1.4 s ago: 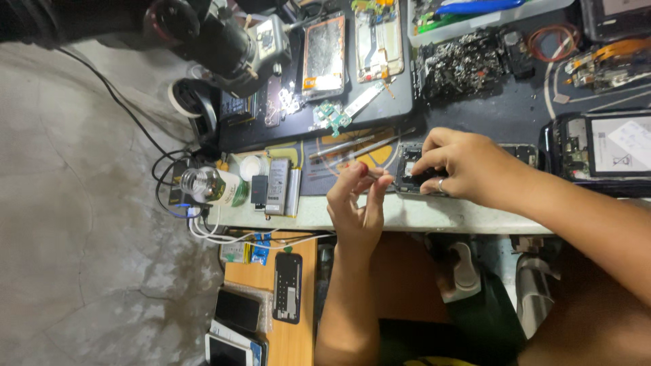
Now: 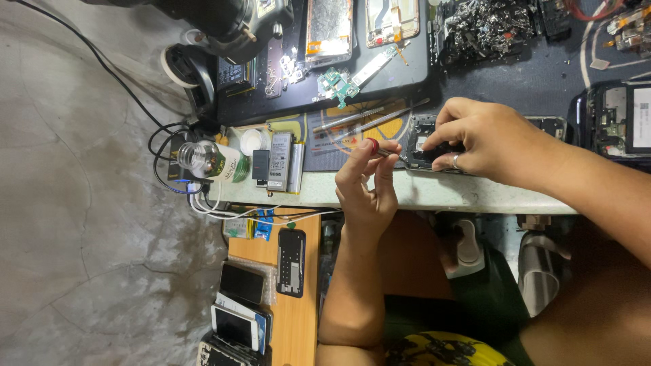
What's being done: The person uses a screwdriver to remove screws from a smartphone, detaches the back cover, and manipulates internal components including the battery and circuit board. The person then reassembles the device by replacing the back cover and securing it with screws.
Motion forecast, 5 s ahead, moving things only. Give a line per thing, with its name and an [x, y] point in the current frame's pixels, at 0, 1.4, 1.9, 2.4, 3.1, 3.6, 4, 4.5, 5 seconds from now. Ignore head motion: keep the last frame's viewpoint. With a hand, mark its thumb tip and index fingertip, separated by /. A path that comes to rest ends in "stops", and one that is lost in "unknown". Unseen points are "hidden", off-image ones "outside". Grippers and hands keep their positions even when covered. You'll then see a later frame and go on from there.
red-capped precision screwdriver: [388, 154] [400, 148] [394, 148] [394, 148] [381, 145] [375, 146] [391, 139] [373, 144] [387, 139]
left hand: [392, 156]/[366, 142] [415, 150]/[384, 136] [407, 147]/[378, 135] [409, 148]/[375, 134] [398, 145]/[357, 129] [395, 144]/[339, 134] [415, 136]/[363, 129] [395, 142]/[350, 138] [404, 142]/[370, 129]

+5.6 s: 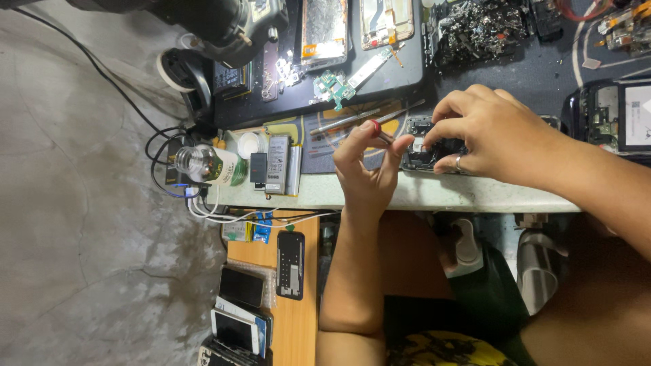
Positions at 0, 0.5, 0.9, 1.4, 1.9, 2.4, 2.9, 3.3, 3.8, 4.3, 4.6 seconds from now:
red-capped precision screwdriver: [388, 138] [394, 142] [391, 137] [394, 134] [392, 137] [386, 136] [372, 141] [361, 140] [361, 141] [356, 142] [363, 139]
opened smartphone: [481, 143] [480, 147] [480, 145] [483, 145] [484, 146] [480, 145] [479, 145] [477, 145] [477, 145] [477, 136] [468, 130]
left hand: [407, 138]/[366, 123] [395, 143]/[374, 126] [406, 139]/[372, 121] [407, 138]/[375, 123] [396, 141]/[374, 122] [395, 141]/[369, 125] [387, 144]/[340, 132] [383, 139]/[332, 136] [383, 139]/[333, 137] [372, 142]/[330, 140] [383, 140]/[340, 138]
right hand: [438, 177]/[431, 147] [439, 175]/[433, 147] [439, 177]/[429, 152] [437, 178]/[431, 152] [437, 180]/[432, 153] [440, 169]/[432, 146] [426, 162]/[427, 146] [419, 159]/[427, 148] [412, 170]/[423, 142] [441, 175]/[430, 102] [439, 169]/[431, 99]

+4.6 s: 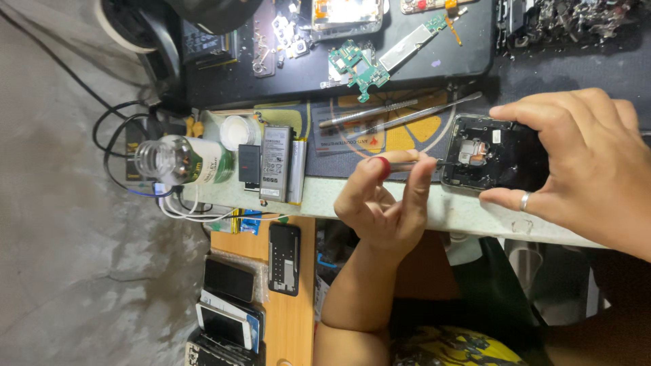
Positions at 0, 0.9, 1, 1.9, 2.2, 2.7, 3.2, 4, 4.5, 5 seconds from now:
red-capped precision screwdriver: [407, 165] [418, 170] [425, 173] [502, 133] [528, 151] [507, 150] [489, 147] [481, 147] [478, 145] [477, 150]
opened smartphone: [544, 158] [546, 162] [546, 163] [538, 168] [542, 162] [537, 161] stops
left hand: [429, 162]/[379, 166] [436, 171]/[387, 178] [445, 168]/[400, 181] [484, 136]/[489, 122] [505, 145]/[507, 131] [498, 139]/[502, 120] [503, 136]/[494, 123] [480, 142]/[473, 123] [462, 143]/[473, 125] [470, 140]/[476, 126]
right hand: [489, 195]/[502, 109] [494, 198]/[500, 133] [492, 199]/[499, 142] [500, 212]/[507, 144] [499, 212]/[506, 145] [492, 212]/[494, 152] stops

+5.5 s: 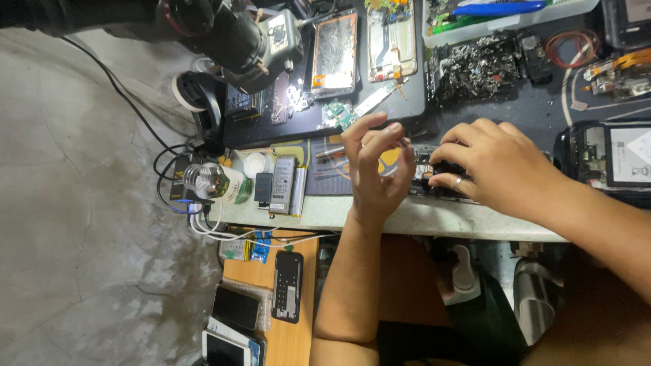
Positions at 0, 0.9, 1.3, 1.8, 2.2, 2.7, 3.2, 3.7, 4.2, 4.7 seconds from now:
red-capped precision screwdriver: [404, 143] [394, 140] [383, 146] [373, 146] [367, 145] [366, 141] [361, 142] stops
black inner phone cover with foil flap: [433, 170] [433, 170] [433, 170] [433, 170] [433, 170] [433, 170] [433, 170] [438, 169] [436, 163] [440, 140]
left hand: [405, 143]/[391, 126] [408, 145]/[378, 124] [394, 149]/[361, 138] [385, 147]/[342, 135] [381, 147]/[337, 133] [383, 141]/[337, 125] [374, 142]/[331, 130] stops
right hand: [436, 187]/[436, 162] [430, 170]/[428, 162] [423, 170]/[426, 160] [428, 161]/[428, 158] [429, 159]/[428, 156] [406, 155]/[413, 149] [458, 174]/[467, 144] [466, 170]/[471, 166] [462, 165]/[457, 174] [477, 119]/[469, 131]

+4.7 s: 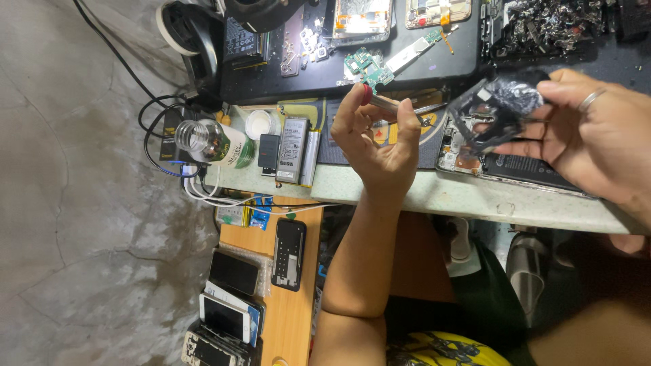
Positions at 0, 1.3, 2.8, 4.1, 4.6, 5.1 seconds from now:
red-capped precision screwdriver: [392, 106] [395, 102] [371, 114] [349, 125] [353, 122] [353, 119]
opened smartphone: [522, 158] [522, 158] [522, 158] [516, 148] [510, 165] [553, 111]
black inner phone cover with foil flap: [498, 108] [594, 77] outside [417, 158] stops
left hand: [408, 106]/[357, 89] [411, 104]/[366, 84] [391, 111]/[332, 106] [367, 123]/[312, 126] [371, 122]/[316, 122] [368, 118]/[311, 120]
right hand: [540, 84]/[527, 98] [541, 133]/[558, 118] [597, 112]/[587, 95] [533, 187]/[530, 104] [518, 151]/[527, 142] [555, 140]/[553, 130]

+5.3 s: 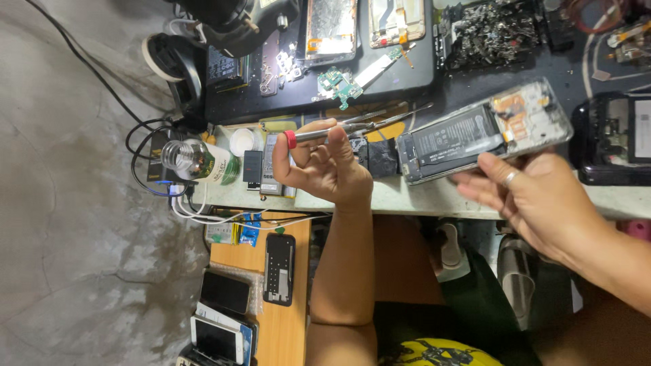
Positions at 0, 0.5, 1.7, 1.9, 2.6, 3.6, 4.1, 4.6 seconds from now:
red-capped precision screwdriver: [323, 133] [322, 135] [383, 132] [436, 120] [392, 139] [450, 137] [449, 139] [446, 143]
opened smartphone: [484, 133] [475, 136] [472, 123] [474, 122] [462, 105] [478, 122] [475, 124] [469, 127]
left hand: [335, 132]/[282, 136] [334, 134]/[284, 138] [376, 127]/[381, 108] [412, 128]/[429, 98] [403, 117]/[397, 120] [446, 138]/[452, 107] [445, 141]/[455, 111] [440, 143]/[461, 115]
right hand: [492, 157]/[475, 170] [511, 145]/[478, 167] [507, 117]/[494, 134] [505, 117]/[492, 131] [466, 144]/[463, 124] [473, 147]/[468, 126] [477, 144]/[466, 127] [482, 141]/[466, 132]

